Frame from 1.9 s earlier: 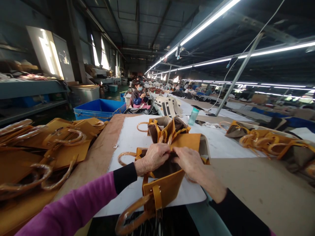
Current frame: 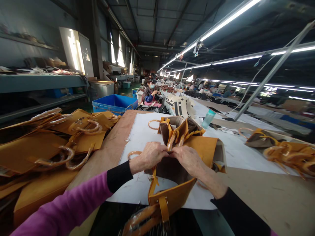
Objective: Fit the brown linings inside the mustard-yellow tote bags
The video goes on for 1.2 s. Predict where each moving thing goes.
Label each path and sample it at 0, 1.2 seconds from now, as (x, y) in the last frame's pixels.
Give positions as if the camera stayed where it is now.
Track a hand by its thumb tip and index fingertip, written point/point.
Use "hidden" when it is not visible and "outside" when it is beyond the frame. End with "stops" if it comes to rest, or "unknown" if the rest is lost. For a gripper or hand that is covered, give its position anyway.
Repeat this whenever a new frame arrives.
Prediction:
left hand: (166, 153)/(165, 155) (155, 152)/(155, 155)
right hand: (171, 153)/(171, 156) (160, 152)/(164, 156)

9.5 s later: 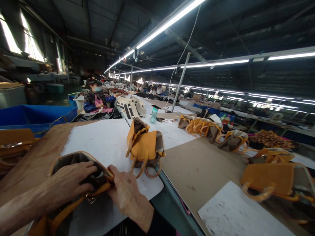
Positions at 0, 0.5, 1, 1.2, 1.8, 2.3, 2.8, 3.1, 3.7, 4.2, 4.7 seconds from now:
mustard-yellow tote bag with brown lining: (76, 187) (98, 187) (94, 193) (94, 192) (92, 187) (99, 183) (97, 184) (96, 185) (91, 186) (88, 190) (88, 185)
right hand: (108, 190)/(106, 172) (125, 190)/(123, 176) (112, 185)/(117, 172) (115, 179)/(118, 171) (116, 170)/(113, 165) (119, 168)/(116, 165) (118, 169)/(116, 165) (117, 171)/(114, 165) (112, 169)/(111, 170) (105, 175)/(109, 169) (110, 162)/(111, 163)

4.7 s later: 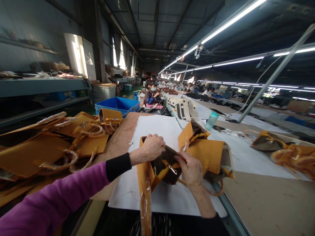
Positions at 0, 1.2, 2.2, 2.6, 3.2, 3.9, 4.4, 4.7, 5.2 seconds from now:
mustard-yellow tote bag with brown lining: (158, 166) (158, 165) (166, 176) (168, 177) (169, 177) (169, 176) (167, 175) (168, 176) (173, 178)
left hand: (165, 149)/(161, 152) (164, 145)/(162, 150) (148, 149)/(160, 142) (158, 149)/(160, 151) (165, 147)/(162, 148) (166, 146)/(164, 149) (165, 145)/(164, 147) (166, 147)/(166, 148) (159, 150)/(164, 143)
right hand: (176, 156)/(175, 156) (172, 152)/(172, 152) (182, 164)/(186, 173) (182, 164)/(183, 170) (182, 163)/(185, 170) (184, 163)/(187, 169) (178, 154)/(179, 158) (178, 152)/(180, 157) (173, 149)/(175, 154)

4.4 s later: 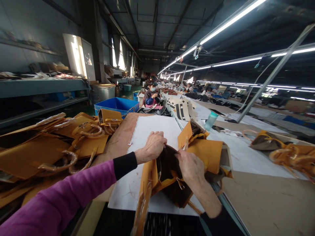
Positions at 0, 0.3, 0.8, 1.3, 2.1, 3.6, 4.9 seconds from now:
mustard-yellow tote bag with brown lining: (166, 175) (168, 176) (173, 178) (178, 188) (181, 189) (171, 183) (173, 179)
left hand: (165, 145)/(164, 148) (165, 147)/(166, 149) (159, 151)/(164, 143) (167, 153)/(176, 151) (173, 149)/(172, 153) (166, 151)/(169, 146) (163, 149)/(162, 150)
right hand: (178, 154)/(179, 158) (177, 152)/(179, 157) (173, 149)/(174, 154) (182, 158)/(183, 162) (182, 157)/(184, 161) (171, 149)/(169, 149) (186, 156)/(190, 166)

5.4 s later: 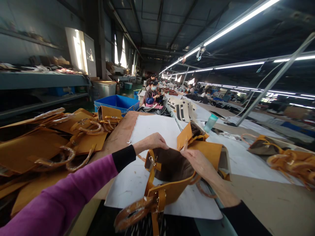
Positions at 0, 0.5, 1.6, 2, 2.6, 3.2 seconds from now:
mustard-yellow tote bag with brown lining: (170, 177) (171, 177) (170, 174) (170, 173) (163, 174) (167, 176)
left hand: (168, 148)/(166, 150) (169, 149)/(165, 153) (174, 154)/(173, 154) (161, 151)/(162, 152) (152, 153)/(154, 155) (154, 154)/(156, 158)
right hand: (181, 151)/(187, 160) (179, 150)/(183, 161) (178, 155)/(178, 159) (175, 154)/(178, 160) (164, 153)/(167, 161) (177, 160)/(178, 163)

